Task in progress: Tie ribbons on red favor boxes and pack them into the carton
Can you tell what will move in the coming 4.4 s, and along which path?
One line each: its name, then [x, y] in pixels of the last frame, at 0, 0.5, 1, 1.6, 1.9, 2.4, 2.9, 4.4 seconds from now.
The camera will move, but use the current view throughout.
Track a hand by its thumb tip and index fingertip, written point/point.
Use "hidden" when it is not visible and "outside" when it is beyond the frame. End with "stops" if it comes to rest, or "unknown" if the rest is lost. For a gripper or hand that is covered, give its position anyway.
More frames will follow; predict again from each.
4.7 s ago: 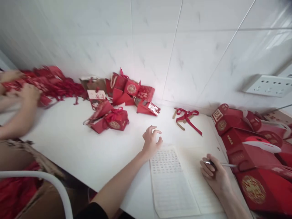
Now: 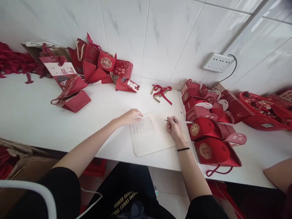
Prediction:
clear pen with black ends: [178, 121] [177, 120] [154, 125] [152, 125] [152, 125] [152, 124] [157, 122] [165, 118]
left hand: [142, 120]/[143, 118] [140, 120]/[144, 119] [142, 120]/[143, 115] [141, 127]/[143, 115] [141, 127]/[143, 115] [141, 127]/[143, 115] [141, 128]/[142, 115] [115, 77]/[111, 71]
right hand: [167, 117]/[171, 122] [165, 116]/[169, 121] [141, 121]/[145, 128] [140, 124]/[146, 129] [141, 125]/[146, 130] [142, 125]/[148, 128] [146, 122]/[152, 127] [156, 115]/[159, 121]

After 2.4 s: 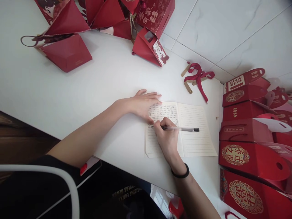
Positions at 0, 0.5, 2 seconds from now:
clear pen with black ends: [175, 128] [184, 127] [197, 123]
red favor box with round gold emblem: [131, 4] [131, 4] outside
left hand: [153, 123]/[161, 105] [153, 124]/[160, 104] [136, 20]/[131, 5]
right hand: [159, 122]/[166, 131] [166, 120]/[172, 130] [186, 115]/[184, 124]

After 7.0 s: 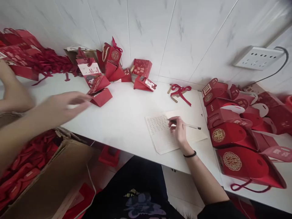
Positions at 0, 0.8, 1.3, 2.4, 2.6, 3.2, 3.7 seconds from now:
clear pen with black ends: [184, 124] [173, 127] [172, 127] [182, 121] [192, 120] stops
left hand: [99, 103]/[97, 101] [161, 114]/[161, 116] [161, 114]/[161, 116] [161, 114]/[162, 116] [160, 113]/[162, 115] [114, 93]/[111, 87] [94, 91]/[90, 91]
right hand: [178, 116]/[170, 121] [159, 123]/[165, 130] [160, 126]/[166, 130] [170, 116]/[177, 123] [179, 111]/[181, 119] [180, 113]/[181, 120] [178, 113]/[179, 120]

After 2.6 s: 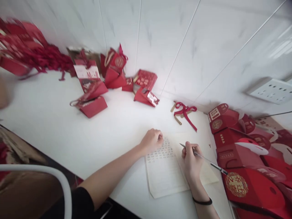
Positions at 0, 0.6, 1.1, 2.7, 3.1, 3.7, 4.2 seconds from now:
clear pen with black ends: [203, 158] [202, 155] [200, 153] hidden hidden outside hidden
red floral favor box with Chinese characters: [94, 91] [94, 91] [89, 92] [133, 149] [119, 179] outside outside
left hand: [161, 137]/[163, 140] [109, 104]/[107, 97] [87, 98]/[81, 97] [126, 156]/[120, 153] [102, 176]/[111, 166] outside/[103, 210] [130, 210]/[129, 202]

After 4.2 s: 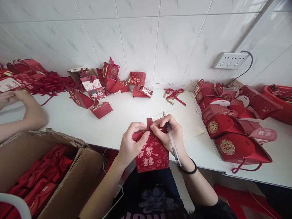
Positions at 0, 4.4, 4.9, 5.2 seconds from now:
clear pen with black ends: [172, 139] [177, 127] [175, 123] [175, 125]
right hand: [152, 126]/[162, 128] [165, 122]/[167, 124] [164, 122]/[169, 128] [163, 124]/[169, 128]

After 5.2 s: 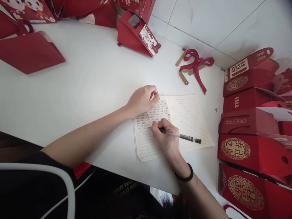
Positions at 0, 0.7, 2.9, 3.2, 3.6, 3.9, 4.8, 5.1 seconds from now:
clear pen with black ends: [176, 134] [178, 133] [202, 127] [206, 129] [162, 166] outside [168, 208] [166, 209]
red favor box with cartoon couple: [31, 52] [31, 52] [18, 56] [57, 70] [107, 116] [120, 140] [119, 149] [119, 150]
left hand: [157, 96]/[155, 100] [156, 97]/[154, 101] outside [6, 43]/[18, 48] [91, 137]/[56, 130] [109, 192]/[117, 190] [95, 166]/[100, 134] [104, 168]/[102, 156]
right hand: [155, 123]/[163, 134] [156, 122]/[162, 135] [185, 114]/[187, 127] [185, 113]/[184, 126] [144, 147]/[148, 131] unknown

